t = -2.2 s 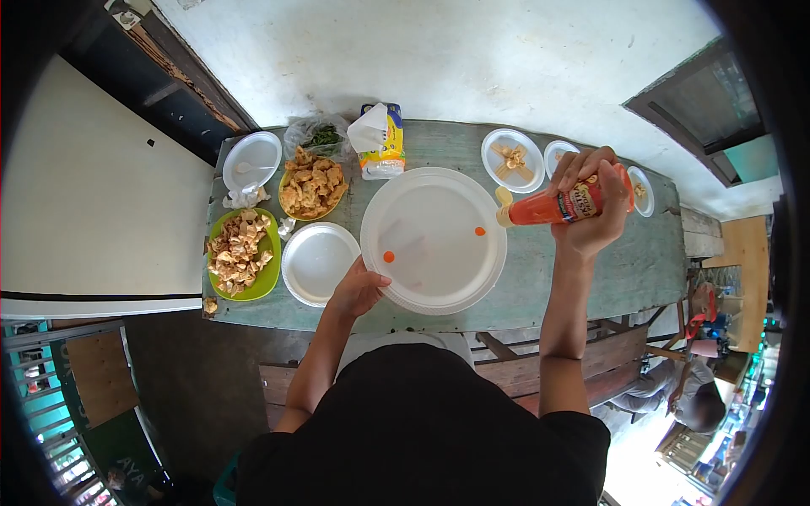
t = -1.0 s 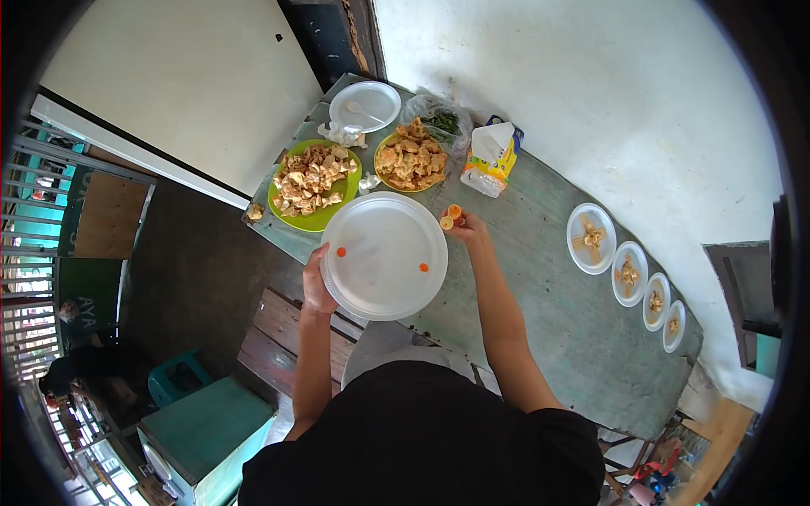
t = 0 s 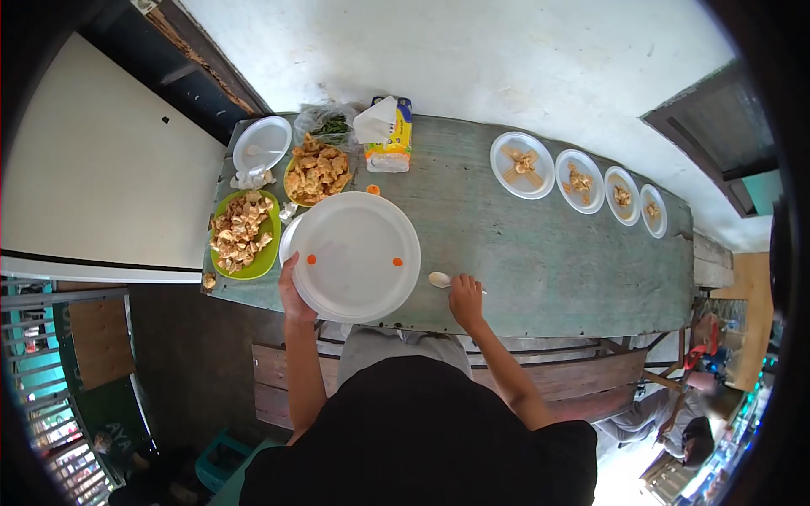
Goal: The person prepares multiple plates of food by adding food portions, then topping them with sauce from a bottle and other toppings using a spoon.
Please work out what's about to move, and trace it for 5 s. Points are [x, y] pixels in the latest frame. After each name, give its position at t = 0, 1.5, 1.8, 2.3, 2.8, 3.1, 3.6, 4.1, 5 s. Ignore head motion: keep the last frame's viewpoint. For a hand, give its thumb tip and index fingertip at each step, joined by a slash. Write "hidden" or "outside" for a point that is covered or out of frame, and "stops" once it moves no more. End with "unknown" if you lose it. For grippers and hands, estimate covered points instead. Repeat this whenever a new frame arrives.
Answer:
white disposable plate with orange sauce: [354, 257] [396, 284] [399, 282] [406, 257] [406, 275] [412, 263] [412, 269] stops
white plastic spoon: [449, 282] [336, 304] [344, 290] [400, 258] [381, 262] [404, 255] [396, 253] [385, 279] [386, 271]
left hand: [294, 253]/[315, 238] [345, 248]/[370, 254] [349, 247]/[374, 254] [349, 242]/[376, 242] [355, 245]/[380, 250] [357, 246]/[382, 248] [362, 249]/[384, 250] [360, 241]/[382, 246] [361, 249]/[382, 253]
right hand: [455, 290]/[454, 278] [398, 281]/[410, 282] [402, 274]/[412, 276] [439, 248]/[448, 252] [422, 257]/[433, 262] [441, 249]/[452, 256] [430, 252]/[439, 257] [420, 273]/[432, 275] [416, 267]/[426, 270]

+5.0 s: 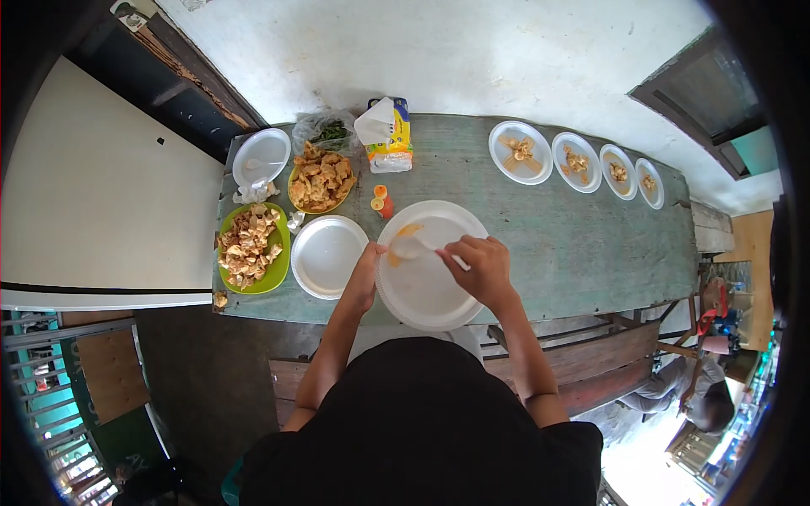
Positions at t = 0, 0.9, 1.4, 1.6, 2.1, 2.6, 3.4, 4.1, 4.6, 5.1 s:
white disposable plate with orange sauce: [434, 264] [429, 255] [430, 266] [428, 258] [430, 251] [423, 249] [425, 256] [423, 246] [425, 238] [400, 193]
white plastic spoon: [429, 250] [455, 230] [423, 254] [439, 235] [422, 248] [435, 240] [421, 249] [425, 247] [452, 223] [488, 214]
left hand: [380, 246]/[400, 248] [376, 241]/[395, 244] [380, 243]/[395, 248] [380, 242]/[395, 246] [377, 237]/[394, 241] [369, 235]/[387, 237] [372, 231]/[389, 238] [370, 230]/[386, 234] [374, 237]/[388, 229] [392, 255]/[390, 221]
right hand: [439, 256]/[449, 259] [465, 236]/[471, 243] [435, 258]/[446, 261] [453, 238]/[461, 244] [435, 253]/[442, 256] [453, 241]/[460, 246] [433, 252]/[442, 256] [440, 249]/[446, 253] [464, 228]/[469, 235] [485, 231]/[465, 232]

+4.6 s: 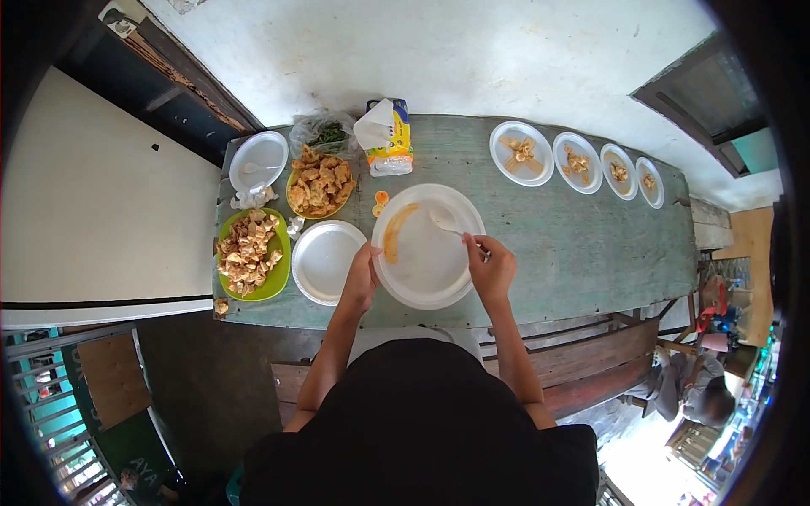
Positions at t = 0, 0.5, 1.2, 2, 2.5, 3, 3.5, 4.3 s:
white disposable plate with orange sauce: [429, 247] [403, 201] [429, 256] [428, 239] [430, 244] [435, 252] stops
white plastic spoon: [456, 231] [492, 223] [510, 202] [428, 250] [456, 220] [436, 237] [430, 250] [446, 227]
left hand: [378, 247]/[391, 238] [396, 265]/[393, 230] [376, 269]/[383, 241] [373, 255]/[397, 234] [381, 261]/[402, 244] stops
right hand: [468, 237]/[473, 243] [490, 240]/[469, 240] [494, 220]/[489, 222] [447, 255]/[448, 251] [472, 230]/[473, 231] [454, 244]/[456, 241] [447, 253]/[450, 251] [461, 238]/[465, 237]

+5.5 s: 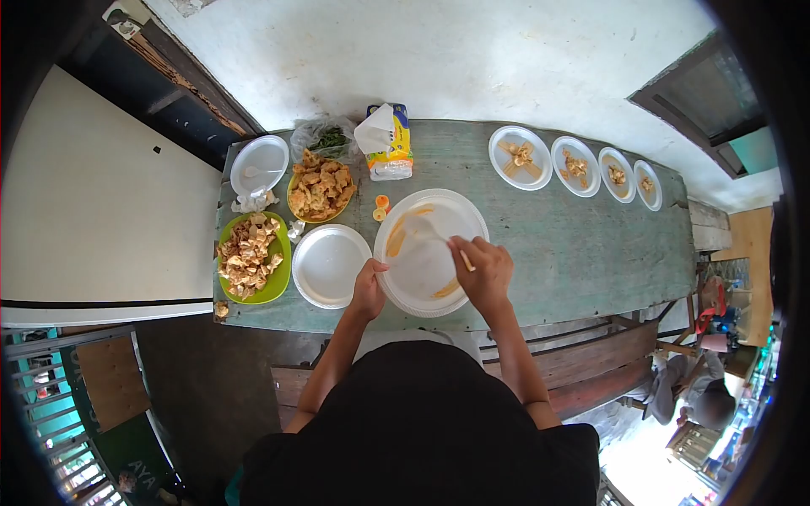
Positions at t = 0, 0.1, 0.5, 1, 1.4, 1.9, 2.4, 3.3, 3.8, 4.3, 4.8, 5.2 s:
white disposable plate with orange sauce: [432, 252] [430, 252] [432, 252] [429, 249] [429, 252] [433, 254] [430, 250] [425, 255] [413, 267] [410, 273] [426, 274] [430, 274]
white plastic spoon: [438, 235] [454, 229] [427, 248] [429, 253] [454, 229] [448, 231] [424, 251] [454, 234] [440, 245] [405, 267] [425, 279] [466, 256]
left hand: [381, 264]/[401, 248] [382, 264]/[400, 248] [383, 262]/[400, 248] [382, 261]/[400, 247] [382, 263]/[399, 250] [384, 264]/[403, 250] [381, 259]/[399, 248] [378, 264]/[396, 251] [365, 274]/[384, 261] [358, 277]/[379, 265] [374, 279]/[393, 266] [380, 283]/[397, 269]
right hand: [454, 246]/[457, 245] [467, 238]/[471, 236] [445, 253]/[447, 251] [447, 261]/[447, 258] [466, 238]/[467, 239] [458, 244]/[460, 242] [439, 259]/[441, 257] [465, 245]/[468, 243] [452, 253]/[455, 253] [419, 274]/[421, 272] [442, 286]/[444, 284] [478, 266]/[480, 263]

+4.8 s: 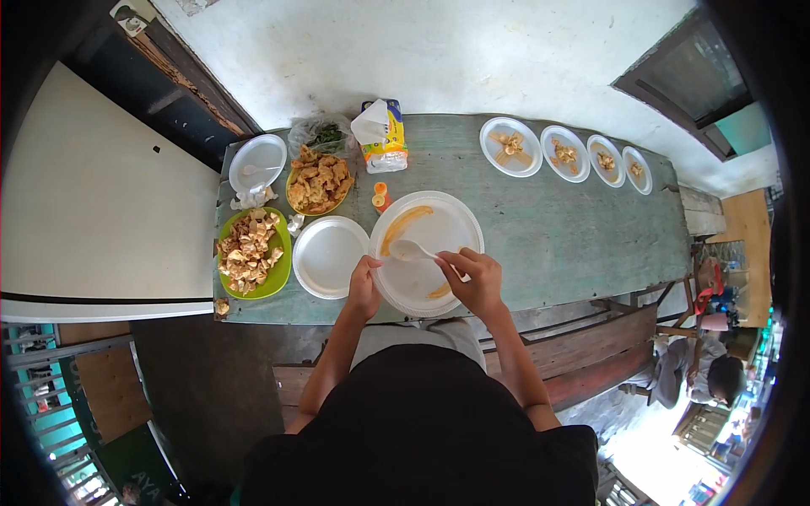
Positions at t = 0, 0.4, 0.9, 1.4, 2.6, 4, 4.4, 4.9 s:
white disposable plate with orange sauce: [427, 253] [431, 252] [437, 251] [435, 249] [417, 204] [427, 228] [434, 231] [429, 236]
white plastic spoon: [427, 254] [464, 233] [458, 226] [442, 233] [467, 215] [451, 205] [428, 232] [424, 242]
left hand: [375, 260]/[394, 248] [382, 262]/[398, 249] [391, 261]/[406, 252] [390, 260]/[403, 249] [381, 242]/[393, 222] [378, 224]/[394, 227] [382, 221]/[396, 222] [377, 216]/[395, 223]
right hand: [444, 260]/[445, 258] [476, 241]/[478, 239] [471, 232]/[473, 232] [455, 243]/[456, 241] [479, 232]/[470, 232] [468, 212]/[470, 213] [445, 234]/[449, 232] [442, 242]/[444, 240]

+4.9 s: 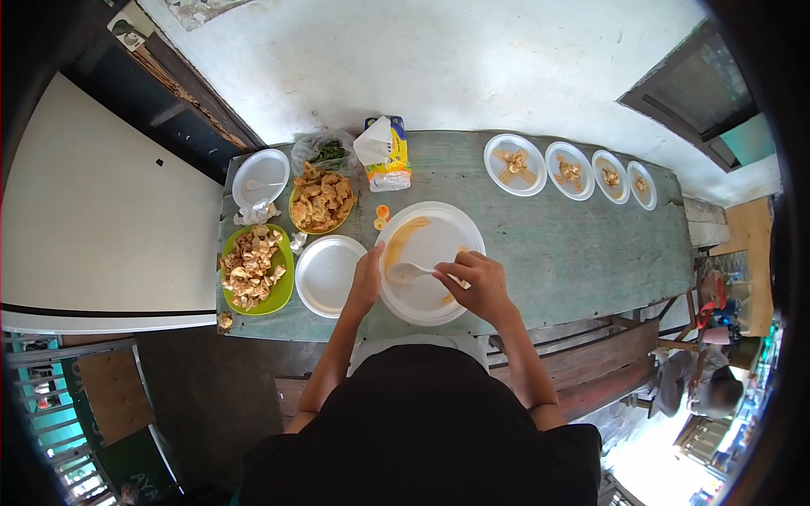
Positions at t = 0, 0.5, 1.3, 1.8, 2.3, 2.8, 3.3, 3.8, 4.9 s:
white disposable plate with orange sauce: [430, 263] [430, 265] [435, 270] [427, 231] [432, 234] [433, 261] stops
white plastic spoon: [424, 272] [446, 250] [426, 272] [486, 230] [488, 220] [471, 217] [432, 250] [454, 231] [427, 247]
left hand: [378, 243]/[397, 249] [380, 240]/[400, 249] [386, 240]/[403, 249] [386, 250]/[398, 241] [421, 288]/[408, 255] [400, 279]/[399, 249] [384, 267]/[395, 253] [388, 266]/[394, 251] [384, 250]/[394, 241]
right hand: [442, 272]/[444, 270] [463, 258]/[465, 257] [441, 275]/[443, 272] [497, 249]/[495, 249] [490, 244]/[479, 237] [481, 229]/[476, 225] [450, 258]/[450, 254] [468, 239]/[470, 238] [439, 257]/[442, 253]

